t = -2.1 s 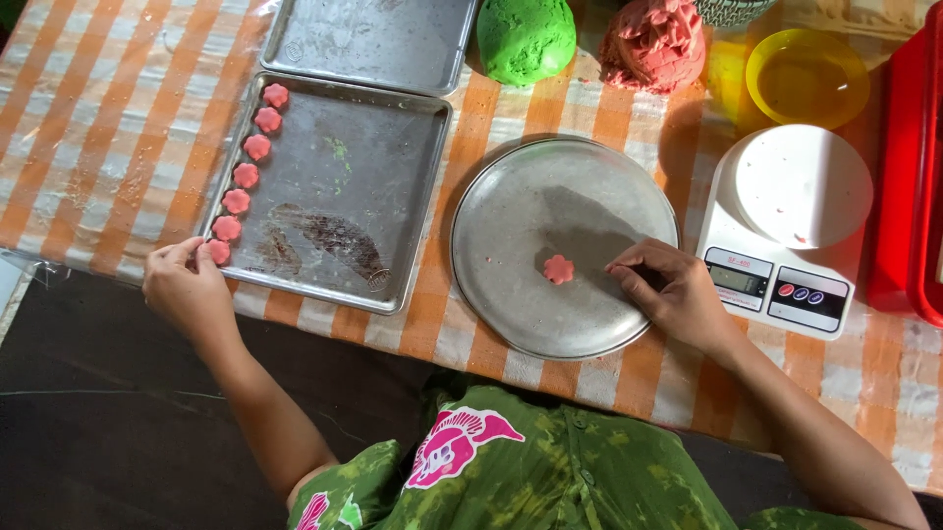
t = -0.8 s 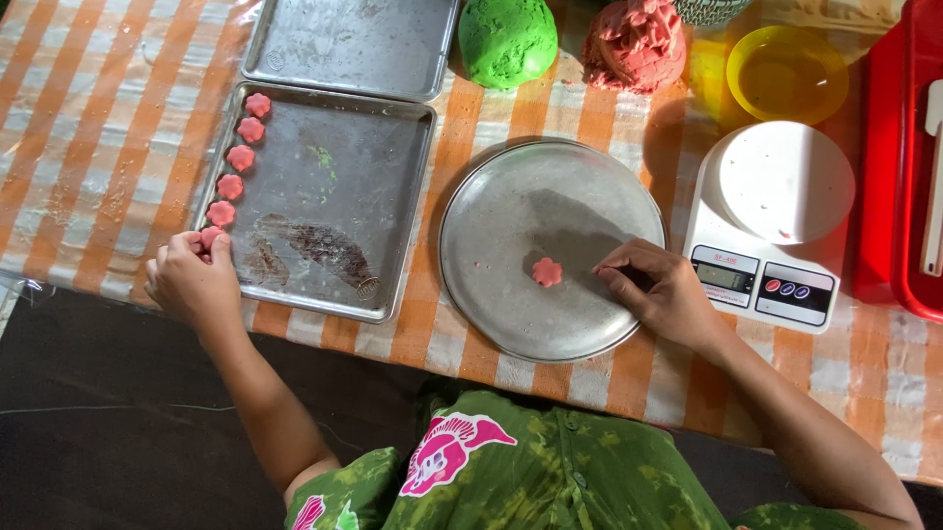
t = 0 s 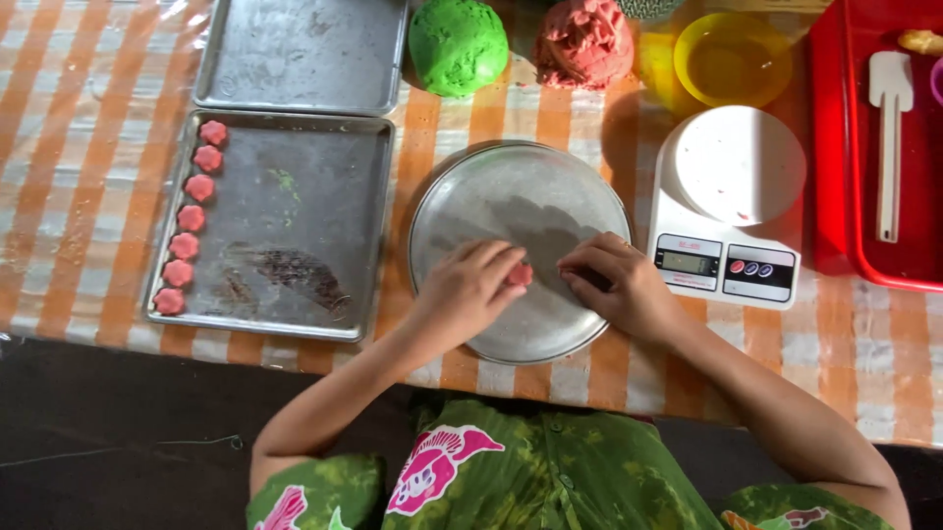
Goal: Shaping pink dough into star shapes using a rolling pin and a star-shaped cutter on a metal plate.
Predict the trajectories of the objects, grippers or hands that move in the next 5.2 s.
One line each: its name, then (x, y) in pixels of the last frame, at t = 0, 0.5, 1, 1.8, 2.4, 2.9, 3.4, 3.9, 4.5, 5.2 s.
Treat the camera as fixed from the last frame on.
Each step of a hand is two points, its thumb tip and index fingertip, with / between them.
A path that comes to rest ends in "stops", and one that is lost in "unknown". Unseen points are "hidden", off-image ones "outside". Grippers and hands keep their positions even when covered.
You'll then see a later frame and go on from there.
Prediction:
pink flower-shaped dough cutout: (519, 274) (519, 281) (246, 118) (239, 136) stops
white spatula: (890, 140) (890, 140) (890, 140) (890, 140) (890, 140) (890, 140) (890, 140) (890, 140) (884, 141) outside
left hand: (515, 283)/(517, 252) (521, 297)/(530, 281) (251, 113)/(241, 103) (202, 132)/(208, 126) (242, 145)/(225, 131) (507, 103)/(507, 63) (624, 23)/(615, 9) (632, 11)/outside (566, 92)/outside (584, 79)/(549, 22)
right hand: (567, 281)/(561, 267) (570, 281)/(560, 270) (568, 276)/(559, 268) (571, 281)/(560, 270) (569, 281)/(561, 272) (564, 283)/(558, 274) (563, 291)/(556, 275) (893, 150)/(889, 143) (871, 186)/(871, 179) outside

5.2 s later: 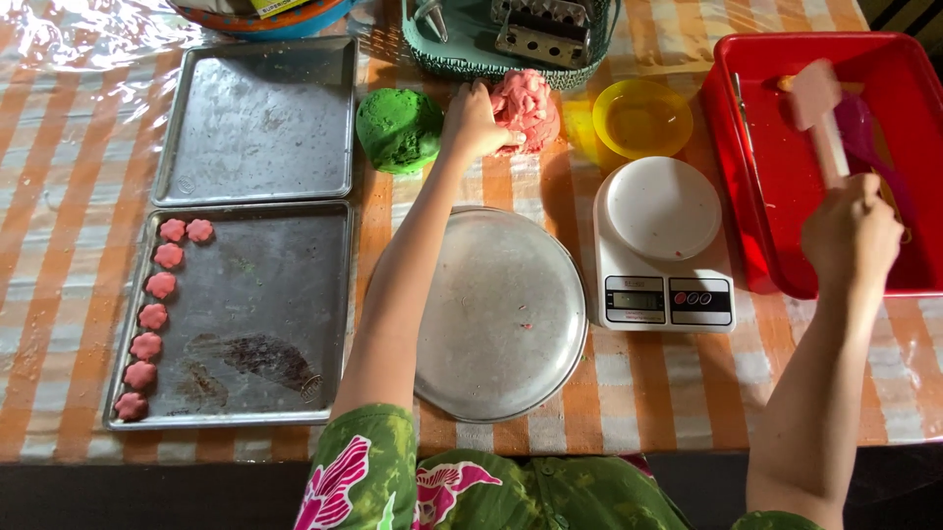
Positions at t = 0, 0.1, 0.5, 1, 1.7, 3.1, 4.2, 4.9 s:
white spatula: (832, 155) (863, 124) (607, 138) (531, 158) (514, 134) (511, 128) (531, 148) (519, 144)
left hand: (522, 142)/(483, 98) (518, 135)/(486, 102) (496, 126)/(491, 108) (509, 136)/(491, 103) (486, 129)/(485, 133) (482, 130)/(489, 136) (502, 148)/(485, 128) (500, 158)/(479, 164)
right hand: (850, 199)/(849, 202) (867, 188)/(864, 179) (670, 226)/(655, 176) (584, 229)/(550, 174) (552, 175)/(526, 134) (534, 155)/(529, 149) (548, 172)/(545, 146) (520, 174)/(532, 165)

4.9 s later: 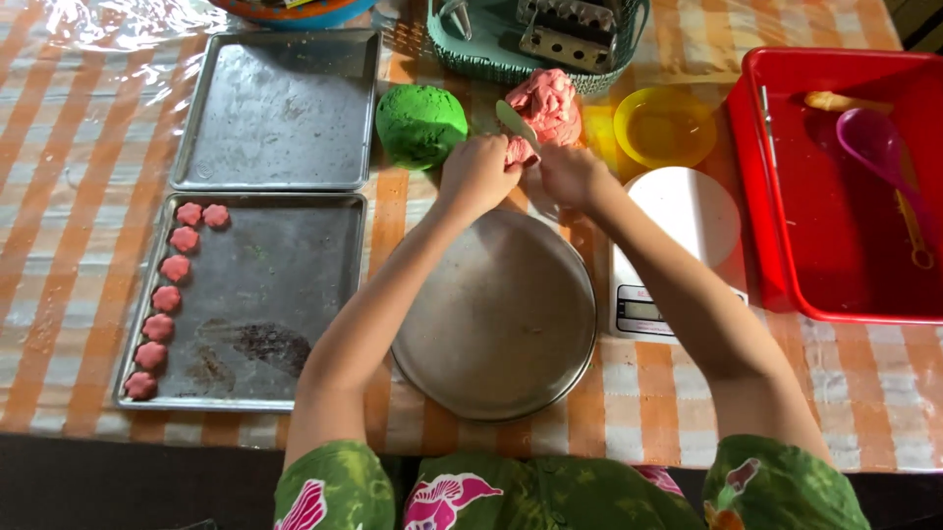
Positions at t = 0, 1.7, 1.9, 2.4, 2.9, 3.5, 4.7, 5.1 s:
white spatula: (539, 150) (708, 394) (647, 251) (582, 98) (565, 110) hidden (850, 186) (814, 183)
small portion of pink dough: (516, 152) (694, 225) stops
left hand: (520, 164)/(499, 169) (573, 117)/(543, 60) (556, 122)/(558, 72) (522, 110)/(536, 90) (539, 98)/(528, 104) (587, 145)/(591, 117) (569, 134)/(560, 84) (567, 127)/(526, 74)
right hand: (539, 181)/(551, 173) (735, 529)/(734, 525) (690, 312)/(670, 308) (593, 122)/(603, 121) (579, 131)/(581, 120) (686, 109)/(673, 116) (839, 146)/(819, 172) (806, 157)/(799, 189)

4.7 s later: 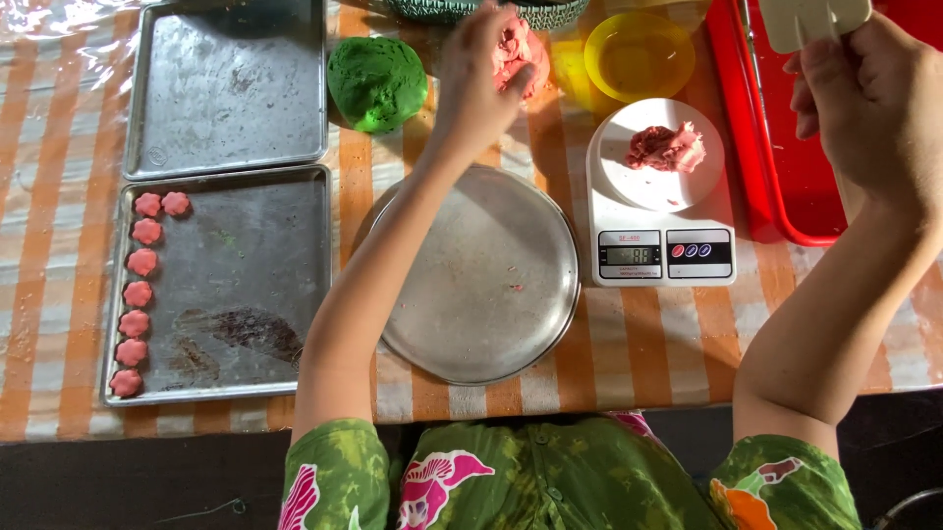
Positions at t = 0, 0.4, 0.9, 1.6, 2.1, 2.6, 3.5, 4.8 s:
white spatula: (834, 81) (794, 81) (574, 47) (532, 49) (657, 65) (871, 92) (911, 156) (711, 152)
left hand: (531, 65)/(513, 6) (533, 60)/(482, 3) (519, 69)/(495, 26) (494, 36)/(485, 45) (485, 8)/(494, 8) (693, 121)/(695, 70) (584, 58)/(583, 70) (644, 127)/(640, 146)
right hand: (820, 36)/(800, 70) (783, 52)/(778, 92) (586, 65)/(590, 59) (546, 66)/(556, 33) (581, 41)/(569, 43) (903, 6)/(852, 37) (887, 114)/(881, 106) (704, 158)/(727, 164)

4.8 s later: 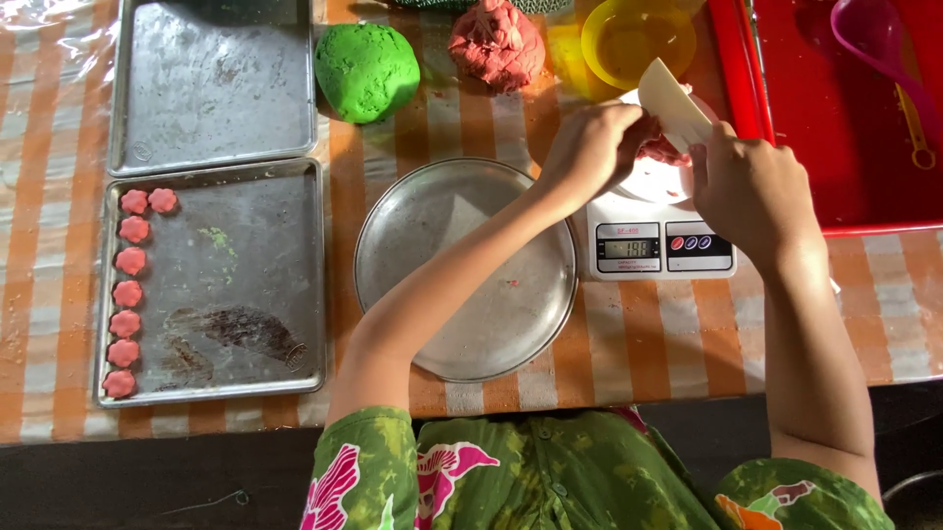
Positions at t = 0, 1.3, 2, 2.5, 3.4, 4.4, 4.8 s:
white spatula: (707, 147) (863, 67) (832, 129) (816, 105) stops
small portion of pink dough: (659, 143) (656, 139) (597, 129) (534, 118) (447, 216) (418, 204) (463, 238)
left hand: (638, 121)/(634, 141) (493, 51)/(478, 27) (705, 110)/(684, 118) (490, 26)/(551, 59) (408, 182)/(442, 142) (366, 168)/(403, 196) (440, 191)/(457, 205)
right hand: (700, 154)/(724, 160) (856, 86)/(832, 103) (818, 132)/(822, 130) (573, 83)/(588, 58) (428, 218)/(457, 252) (412, 226)/(418, 210) (435, 166)/(460, 224)

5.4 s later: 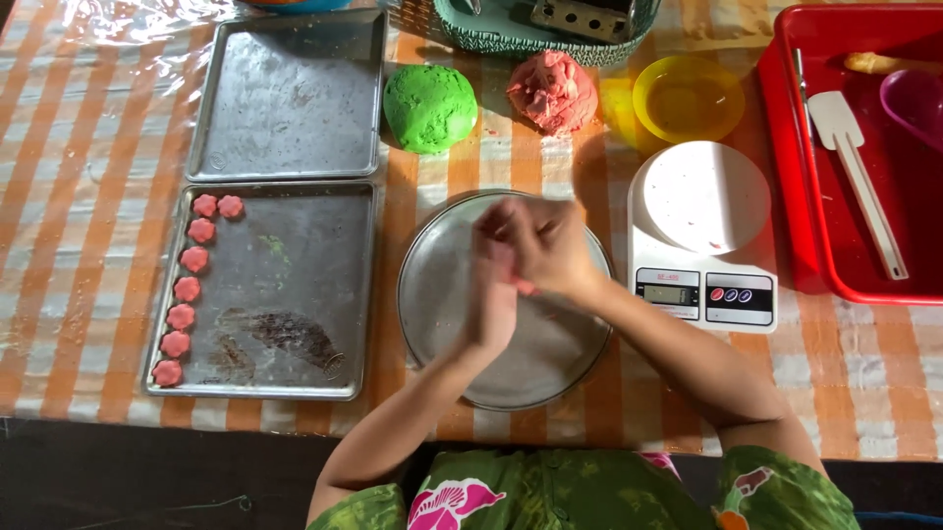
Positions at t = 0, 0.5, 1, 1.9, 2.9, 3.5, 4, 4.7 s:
small portion of pink dough: (510, 262) (468, 241) (512, 275) (511, 246) (491, 265) (526, 232) (506, 238) (491, 222)
left hand: (496, 236)/(505, 197) (464, 205)/(480, 208) (494, 233)/(516, 242) (495, 222)/(508, 220) (446, 218)/(487, 199) (562, 256)/(525, 202) (514, 226)/(511, 226) (482, 201)/(497, 213)
right hand: (509, 203)/(511, 246) (469, 248)/(460, 221) (483, 217)/(508, 269) (534, 162)/(499, 198) (493, 200)/(483, 243) (555, 151)/(565, 223) (493, 199)/(471, 185) (485, 232)/(481, 140)

